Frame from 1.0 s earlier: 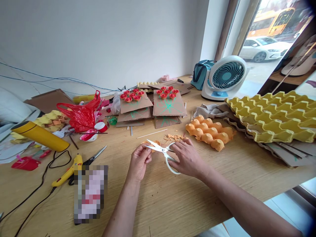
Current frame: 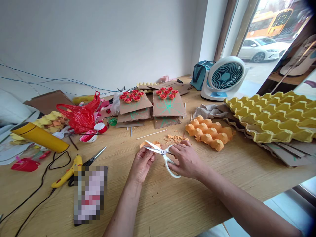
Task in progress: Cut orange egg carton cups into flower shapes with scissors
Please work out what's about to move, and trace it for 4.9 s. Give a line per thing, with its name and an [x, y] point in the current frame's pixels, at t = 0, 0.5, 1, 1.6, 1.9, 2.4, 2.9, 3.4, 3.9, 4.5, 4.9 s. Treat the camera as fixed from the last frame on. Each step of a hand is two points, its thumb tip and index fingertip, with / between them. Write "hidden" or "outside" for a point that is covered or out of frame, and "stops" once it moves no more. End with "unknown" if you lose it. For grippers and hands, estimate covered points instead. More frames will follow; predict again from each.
white-handled scissors: [164, 153] [165, 153] [169, 150] [171, 141] [170, 145] [174, 140] [173, 144] [165, 154] [165, 155] stops
orange egg carton cup: [148, 148] [150, 149] [154, 151] [159, 157] [163, 162] [162, 152] [158, 148] [149, 146] [151, 147] [153, 148] [154, 148]
left hand: [154, 151]/[152, 149] [153, 151]/[152, 148] [154, 152]/[152, 154] [162, 155]/[159, 154] [168, 162]/[164, 153] [166, 158]/[163, 143] [160, 152]/[156, 142] [152, 149]/[147, 141] [155, 150]/[149, 142] [158, 151]/[152, 143] [158, 153]/[152, 143]
right hand: [168, 161]/[172, 158] [168, 160]/[174, 162] [167, 158]/[175, 162] [168, 154]/[168, 153] [164, 162]/[167, 154] [165, 156]/[168, 148] [165, 156]/[169, 153] [164, 164]/[167, 165] [163, 164]/[167, 166] [165, 167]/[166, 166] [165, 166]/[167, 166]

